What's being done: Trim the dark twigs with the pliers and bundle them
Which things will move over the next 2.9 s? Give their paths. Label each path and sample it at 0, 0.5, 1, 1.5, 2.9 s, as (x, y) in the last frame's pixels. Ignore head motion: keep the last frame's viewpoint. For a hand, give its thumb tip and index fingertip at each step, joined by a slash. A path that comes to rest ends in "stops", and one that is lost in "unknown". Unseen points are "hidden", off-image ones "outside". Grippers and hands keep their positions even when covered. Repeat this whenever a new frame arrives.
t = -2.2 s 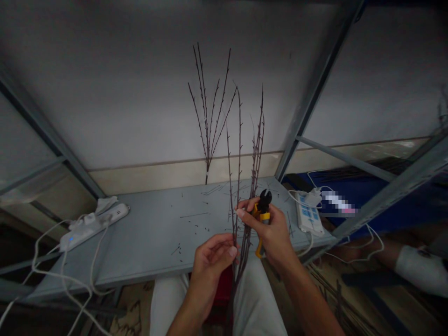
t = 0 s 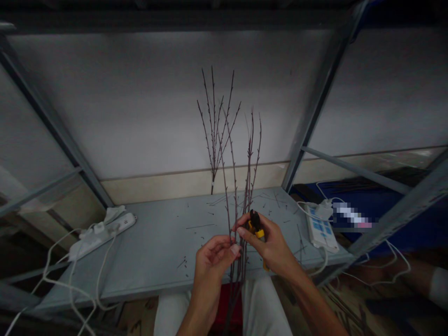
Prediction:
bunch of dark twigs: (239, 224) (240, 224) (242, 219) (239, 214) (234, 177)
left hand: (237, 246)/(235, 242) (235, 245)/(232, 240) (240, 250)/(235, 249) (233, 211)/(232, 209) (223, 159)/(228, 160)

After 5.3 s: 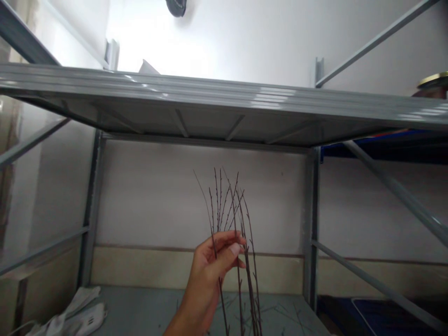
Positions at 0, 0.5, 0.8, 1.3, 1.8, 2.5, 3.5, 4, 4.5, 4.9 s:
yellow-handled cutting pliers: hidden hidden hidden (265, 226) (267, 218) (269, 210) (266, 208) (263, 209) (260, 209) (253, 206)
bunch of dark twigs: (238, 266) (251, 264) (241, 265) (245, 283) (245, 282) (233, 267) (236, 274) (240, 282) (239, 285) (233, 289)
left hand: (237, 245)/(239, 234) (239, 229)/(234, 214) (242, 231)/(240, 219) (249, 233)/(250, 227) (250, 236)/(252, 229) (241, 231)/(241, 226) (241, 236)/(242, 230) (241, 235)/(242, 231) (239, 235)/(241, 230) (236, 238)/(237, 232)

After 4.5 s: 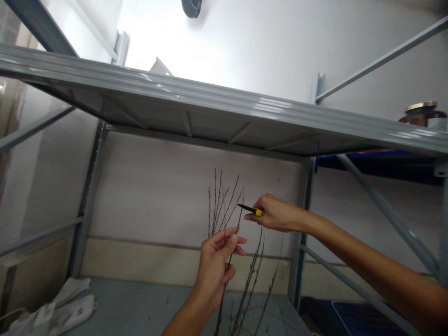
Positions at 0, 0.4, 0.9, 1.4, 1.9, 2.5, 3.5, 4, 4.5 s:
yellow-handled cutting pliers: (258, 212) (251, 209) (249, 205) (233, 210) (233, 207) (231, 225) (225, 239) (229, 234) (227, 237)
bunch of dark twigs: (234, 280) (229, 283) (227, 290) (216, 300) (212, 306) (217, 299) (214, 315) stops
left hand: (238, 235)/(239, 230) (235, 237)/(235, 232) (229, 238)/(230, 234) (220, 244)/(227, 242) (212, 264)/(218, 261) (205, 256)/(212, 257) (209, 261)/(217, 262) (206, 257)/(213, 257) (206, 258)/(214, 259)
right hand: (243, 217)/(263, 224) (238, 214)/(249, 216) (235, 205)/(244, 215) (214, 219)/(225, 224) (215, 214)/(227, 220) (232, 220)/(228, 212) (225, 234)/(226, 235) (221, 241)/(231, 238) (221, 245)/(229, 241)

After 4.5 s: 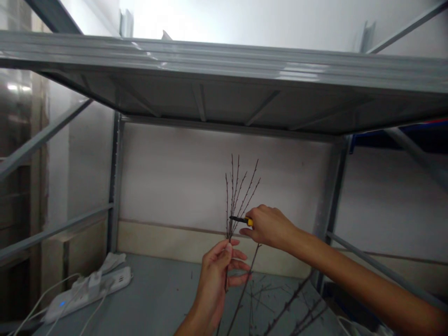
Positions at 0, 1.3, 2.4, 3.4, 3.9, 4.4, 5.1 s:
yellow-handled cutting pliers: (249, 222) (243, 222) (283, 282) (283, 317) (283, 306) (284, 297) (283, 221)
bunch of dark twigs: (240, 294) (241, 299) (230, 300) (257, 294) (254, 273) (250, 266) (247, 273)
left hand: (231, 242)/(238, 243) (230, 245)/(236, 245) (214, 249)/(209, 245) (262, 263)/(247, 248) (258, 238)/(259, 245) (259, 239)/(255, 237) (261, 246)/(258, 244)
right hand: (243, 230)/(251, 227) (233, 227)/(245, 226) (263, 271)/(266, 277) (257, 296)/(254, 322) unknown

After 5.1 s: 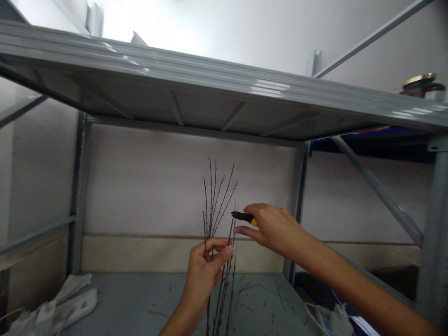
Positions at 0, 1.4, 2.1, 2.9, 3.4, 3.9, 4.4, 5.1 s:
yellow-handled cutting pliers: (253, 220) (249, 207) (245, 219) (243, 223) (252, 230) (248, 252) (241, 252) (259, 223)
bunch of dark twigs: (218, 275) (213, 279) (212, 291) (216, 296) (217, 293) (218, 312) (216, 307) (212, 302)
left hand: (232, 247)/(230, 245) (220, 243)/(222, 245) (209, 243)/(217, 250) (230, 259)/(214, 261) (220, 252)/(209, 258) (226, 258)/(213, 262) (225, 259)/(209, 262) (214, 255)/(204, 260)
right hand: (237, 228)/(246, 217) (236, 212)/(247, 217) (230, 226)/(236, 218) (224, 227)/(227, 231) (234, 230)/(243, 225) (233, 256)/(246, 249) (227, 259)/(243, 256) (243, 225)/(252, 225)

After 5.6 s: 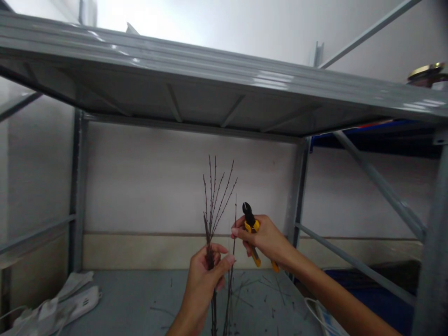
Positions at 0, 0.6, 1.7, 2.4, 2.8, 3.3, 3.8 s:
yellow-handled cutting pliers: (252, 226) (256, 218) (253, 214) (252, 229) (242, 246) (243, 253) (247, 262)
bunch of dark twigs: (217, 275) (219, 276) (218, 286) (204, 299) (208, 305) (212, 304) (213, 310)
left hand: (232, 254)/(226, 251) (231, 252)/(229, 261) (232, 255)/(230, 262) (205, 246)/(208, 252) (206, 246)/(208, 254) (231, 268)/(210, 261) (230, 265)/(208, 260)
right hand: (234, 230)/(237, 232) (237, 225)/(251, 220) (235, 217)/(255, 218) (235, 231)/(244, 236) (225, 253)/(226, 249) (226, 258)/(228, 260) (246, 261)/(243, 262)

